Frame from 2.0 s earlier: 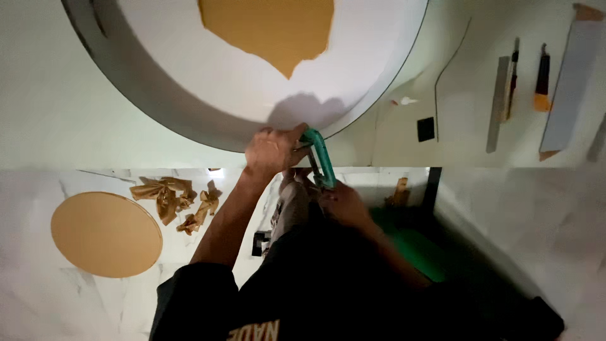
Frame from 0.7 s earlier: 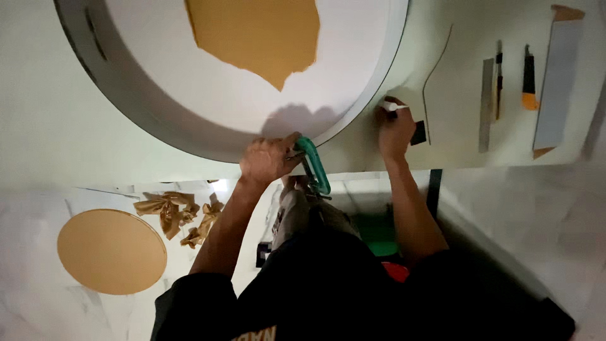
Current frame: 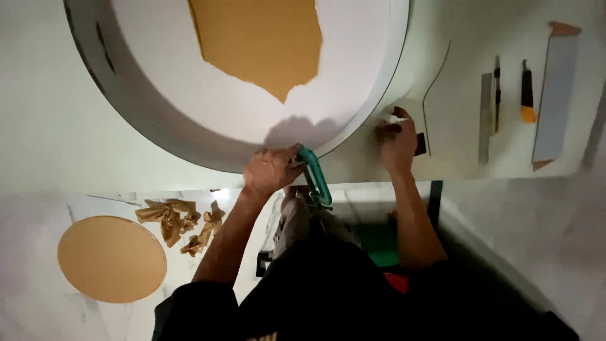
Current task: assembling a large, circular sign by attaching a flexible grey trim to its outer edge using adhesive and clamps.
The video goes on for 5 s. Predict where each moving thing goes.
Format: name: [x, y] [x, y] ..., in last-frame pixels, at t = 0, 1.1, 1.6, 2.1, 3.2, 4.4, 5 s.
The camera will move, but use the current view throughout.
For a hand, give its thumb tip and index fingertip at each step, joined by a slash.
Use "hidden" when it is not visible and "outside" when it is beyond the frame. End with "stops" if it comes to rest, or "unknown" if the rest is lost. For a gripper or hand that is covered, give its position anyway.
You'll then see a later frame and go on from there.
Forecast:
black-handled scissors: hidden outside outside outside [422, 114] [503, 302] outside
right hand: [385, 124]/[398, 109] outside outside outside [410, 121]/[416, 110] [468, 313]/[502, 271] outside

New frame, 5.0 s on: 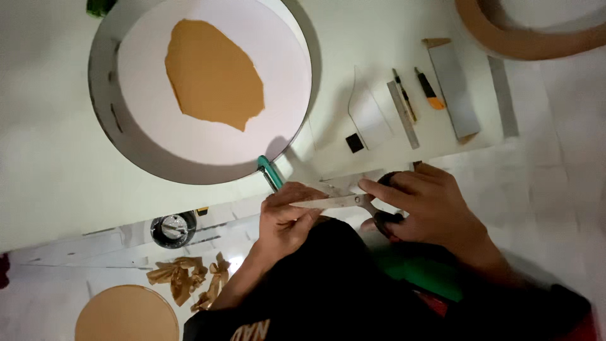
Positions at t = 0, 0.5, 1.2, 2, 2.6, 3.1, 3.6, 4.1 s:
small white glue bottle: hidden hidden hidden hidden [281, 201] [291, 152] [276, 145] [261, 143]
black-handled scissors: [362, 200] [381, 207] [432, 247] [342, 123] stops
left hand: [323, 207]/[327, 206] [338, 209]/[349, 205] [387, 224]/[401, 226] [308, 221]/[305, 204] [283, 197]/[281, 191] [256, 183]/[250, 168] [259, 174]/[254, 173] [258, 173]/[254, 174]
right hand: [370, 205]/[357, 182] [395, 211]/[380, 194] [436, 249]/[427, 226] [341, 140]/[344, 134] [284, 204]/[278, 195] [292, 157]/[287, 152] [278, 135]/[274, 137] [255, 138]/[255, 141]

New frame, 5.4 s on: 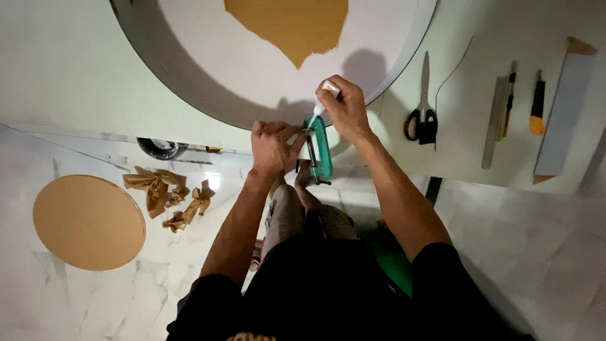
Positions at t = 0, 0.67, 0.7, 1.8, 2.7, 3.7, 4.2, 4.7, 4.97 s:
small white glue bottle: [325, 99] [338, 95] [338, 94] [323, 95] [343, 86] [345, 141] [358, 133] [354, 97] [345, 93]
left hand: [303, 129]/[301, 132] [305, 130]/[300, 133] [304, 130]/[300, 133] [306, 130]/[302, 132] [300, 132]/[299, 131] [299, 135]/[298, 129] [301, 132]/[296, 132] [309, 161]/[284, 145] [341, 153]/[306, 139]
right hand: [320, 90]/[318, 95] [338, 79]/[332, 83] [338, 80]/[331, 84] [316, 88]/[316, 94] [349, 76]/[344, 78] [326, 147]/[325, 140] [344, 142]/[341, 127] [350, 104]/[351, 90] [341, 99]/[344, 88]

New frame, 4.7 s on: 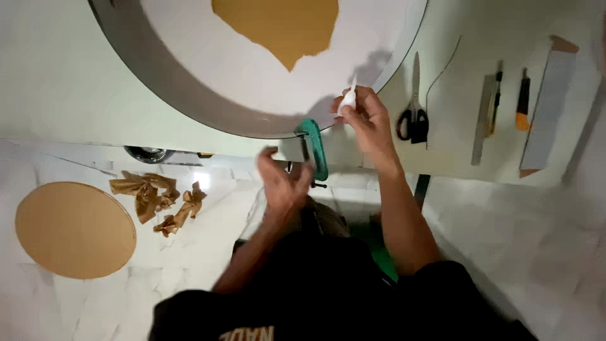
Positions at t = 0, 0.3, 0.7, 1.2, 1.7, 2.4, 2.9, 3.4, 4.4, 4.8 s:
green C-clamp: [314, 151] [315, 145] [303, 155] stops
small white glue bottle: [348, 99] [339, 96] [337, 98] [350, 124] [351, 122] [347, 119] [347, 119] [346, 119] [400, 118] [414, 113]
left hand: [304, 164]/[279, 149] [336, 155]/[300, 141] [313, 159]/[311, 159] [296, 152]/[296, 155] [276, 139]/[273, 127] [274, 137]/[274, 136] stops
right hand: [345, 107]/[345, 93] [335, 102]/[337, 91] [333, 104]/[336, 92] [351, 124]/[352, 112] [352, 115]/[348, 117] [347, 113]/[346, 117] [345, 114]/[343, 119] [342, 113]/[340, 115] [389, 123]/[399, 111] [402, 116]/[412, 108]

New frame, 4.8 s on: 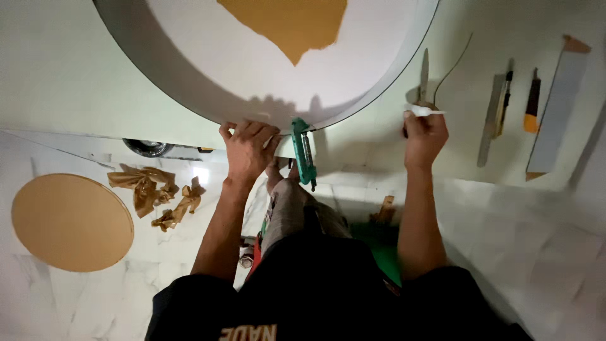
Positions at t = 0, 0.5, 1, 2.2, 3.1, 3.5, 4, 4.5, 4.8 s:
small white glue bottle: [420, 111] [450, 100] [426, 90] stops
left hand: [277, 132]/[276, 133] [276, 133]/[276, 133] [278, 132]/[281, 131] [278, 133]/[280, 130] [290, 122]/[303, 110] [288, 135]/[303, 116] [286, 133]/[303, 113] [285, 135]/[300, 114] [283, 137]/[299, 116]
right hand: [408, 114]/[419, 107] [439, 102]/[452, 95] [413, 94]/[430, 83] [335, 189]/[336, 186] [317, 175]/[312, 181] [314, 176]/[310, 183] [315, 176]/[309, 181] stops

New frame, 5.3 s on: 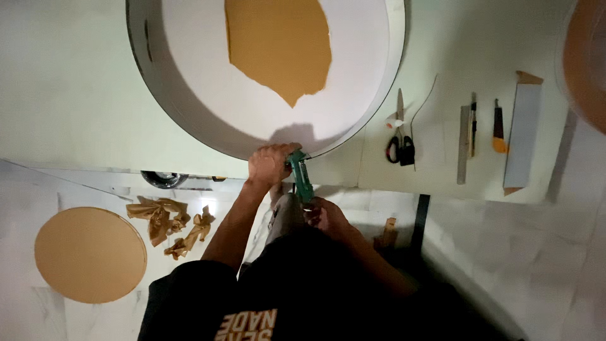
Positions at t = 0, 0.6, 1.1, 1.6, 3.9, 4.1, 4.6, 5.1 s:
right hand: [313, 197]/[306, 203] [311, 198]/[306, 203] [313, 197]/[307, 204] [315, 196]/[308, 202] [309, 192]/[302, 191] [312, 197]/[307, 201] stops

